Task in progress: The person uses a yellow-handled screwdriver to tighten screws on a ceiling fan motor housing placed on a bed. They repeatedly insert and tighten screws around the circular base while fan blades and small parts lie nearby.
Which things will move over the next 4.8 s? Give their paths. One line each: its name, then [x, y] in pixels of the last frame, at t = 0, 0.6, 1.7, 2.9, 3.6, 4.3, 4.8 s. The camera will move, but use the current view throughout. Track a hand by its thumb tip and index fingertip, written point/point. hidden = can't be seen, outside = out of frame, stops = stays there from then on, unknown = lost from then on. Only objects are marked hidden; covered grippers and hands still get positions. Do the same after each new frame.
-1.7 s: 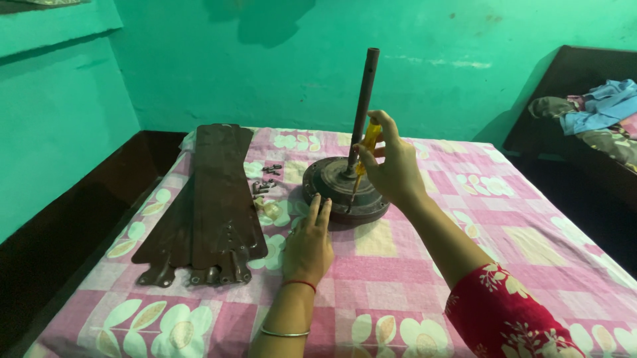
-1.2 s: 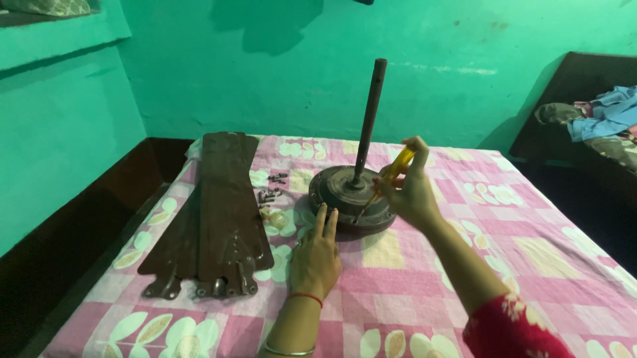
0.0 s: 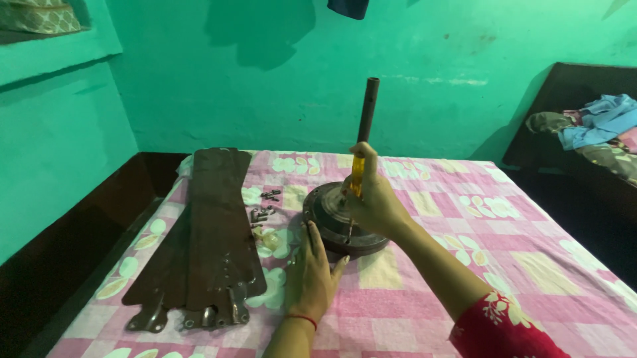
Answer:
yellow-handled screwdriver: [356, 187] [344, 192] [302, 194] [317, 186] [366, 168] [335, 169] [303, 177]
ceiling fan motor housing with rod: [342, 216] [342, 216] [342, 216] [354, 210] stops
left hand: [348, 257]/[308, 220] [348, 258]/[294, 221] [318, 189]/[291, 167] [330, 177]/[300, 155] [377, 160]/[378, 161] [344, 158]/[339, 151] [312, 170]/[321, 175]
right hand: [351, 194]/[355, 148] [347, 204]/[335, 160] [389, 229]/[405, 211] [357, 255]/[391, 213] [354, 253]/[393, 212] [355, 254]/[386, 210] [355, 256]/[392, 210]

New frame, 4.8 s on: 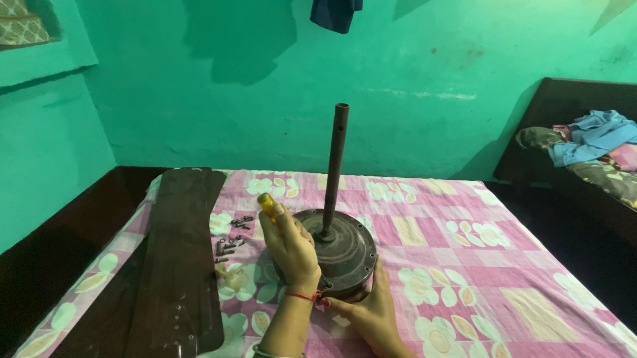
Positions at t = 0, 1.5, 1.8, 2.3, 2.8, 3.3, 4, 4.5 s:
yellow-handled screwdriver: [270, 210] [287, 203] [360, 211] [290, 221] [309, 324] stops
left hand: [277, 205]/[288, 210] [294, 201]/[306, 210] [368, 205]/[376, 213] [311, 228]/[321, 226] [329, 290]/[303, 255] [327, 295]/[280, 234] [330, 294]/[281, 235] [337, 290]/[282, 241]
right hand: [326, 301]/[372, 247] [327, 299]/[372, 245] [338, 304]/[382, 255] [326, 303]/[369, 248] [344, 304]/[379, 241] [334, 298]/[380, 239] [333, 298]/[367, 243] [332, 296]/[369, 242]

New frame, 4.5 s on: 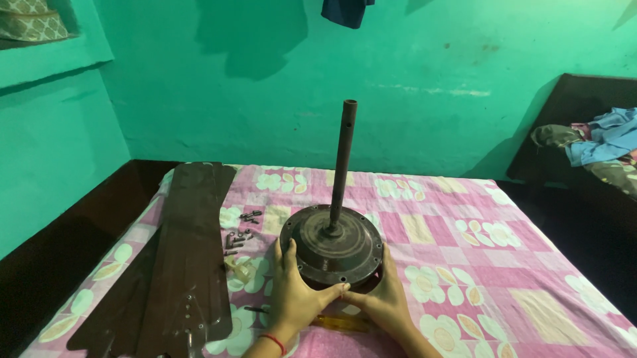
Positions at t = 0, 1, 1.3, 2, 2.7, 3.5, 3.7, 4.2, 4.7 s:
yellow-handled screwdriver: [320, 321] [330, 310] [317, 213] [353, 217] [401, 227] [358, 209] [343, 217] [344, 214] [342, 238]
ceiling fan motor housing with rod: [331, 241] [333, 246] [337, 246] [340, 246] [333, 243] [342, 248] [343, 249] [338, 250] [337, 247]
left hand: [343, 286]/[289, 237] [297, 306]/[313, 289] [323, 221]/[313, 186] [356, 224]/[345, 198] [387, 242]/[413, 200] [369, 216]/[365, 163] [355, 223]/[340, 170] [352, 219]/[346, 170] [359, 244]/[347, 198]
right hand: [338, 292]/[377, 239] [343, 295]/[391, 239] [337, 299]/[383, 240] [340, 297]/[381, 241] [345, 298]/[384, 242] [342, 299]/[381, 240] stops

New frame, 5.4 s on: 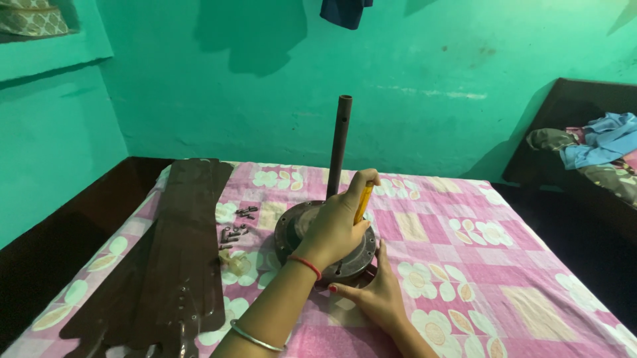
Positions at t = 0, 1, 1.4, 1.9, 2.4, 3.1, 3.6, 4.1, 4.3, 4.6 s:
yellow-handled screwdriver: [360, 211] [371, 202] [358, 218] [355, 227] [355, 227] [330, 209] [304, 197] [335, 220] [339, 220] [342, 217]
left hand: [372, 219]/[376, 176] [394, 201]/[375, 220] [388, 228]/[361, 191] [286, 252]/[269, 242] [278, 245]/[264, 239] [270, 243]/[279, 235] [262, 244]/[268, 239] [278, 242]/[276, 240] [280, 242]/[277, 240] [285, 246]/[279, 244]
right hand: [331, 288]/[384, 235] [331, 287]/[369, 235] [341, 283]/[368, 238] [358, 260]/[355, 257] [350, 270]/[383, 252] [312, 198]/[305, 212] [289, 185]/[291, 211] [321, 201]/[326, 230] [325, 201]/[327, 228] [331, 196]/[333, 221]

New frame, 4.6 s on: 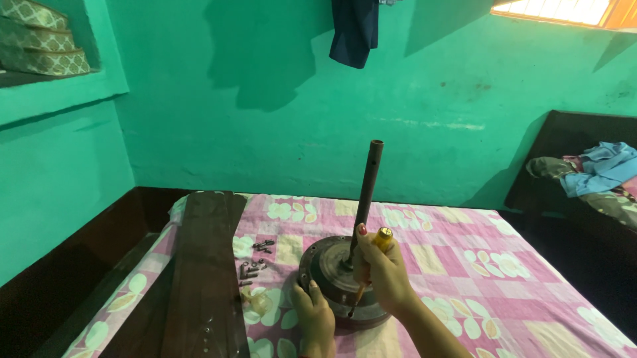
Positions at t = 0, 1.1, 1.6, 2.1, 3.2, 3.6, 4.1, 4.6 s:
yellow-handled screwdriver: [376, 254] [421, 353] [436, 340] stops
small dark screw: hidden hidden hidden hidden [338, 300] [354, 304] [359, 309] [365, 309]
left hand: [311, 280]/[304, 277] [307, 283]/[280, 278] [221, 280]/[219, 267] [217, 278]/[216, 265] [271, 261]/[272, 252] [354, 292]/[351, 290] [354, 304]/[354, 297] [359, 310]/[360, 302]
right hand: [365, 233]/[368, 259] [394, 350]/[397, 325] [272, 273]/[269, 271] [255, 264]/[251, 263] [346, 297]/[341, 291] [360, 312]/[358, 305] [364, 318]/[357, 306] [377, 305]/[372, 298]

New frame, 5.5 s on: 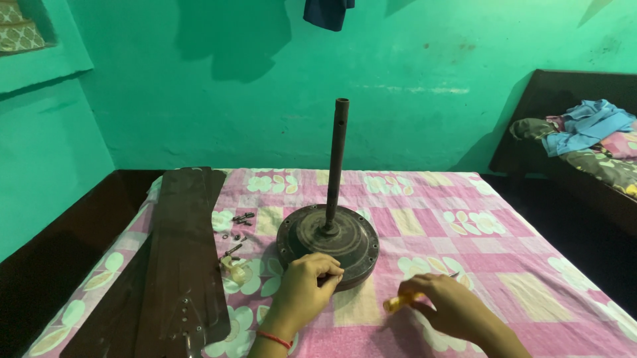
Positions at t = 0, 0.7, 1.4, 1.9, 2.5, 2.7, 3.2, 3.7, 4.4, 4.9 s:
yellow-handled screwdriver: [413, 295] [363, 209] [360, 209] [356, 211] [348, 214] [350, 210] [354, 212] [349, 215] [341, 214] [342, 212]
left hand: [340, 275]/[340, 273] [339, 277]/[336, 250] [341, 275]/[337, 253] [340, 275]/[338, 256] [341, 274]/[334, 266] [341, 275]/[334, 267] stops
right hand: [409, 306]/[396, 294] [358, 209]/[383, 155] [352, 209]/[377, 157] [344, 213]/[369, 161] [337, 215]/[353, 161] [345, 218]/[356, 160] [351, 217]/[361, 162] [339, 219]/[350, 165] [332, 215]/[339, 163] [340, 206]/[343, 159]

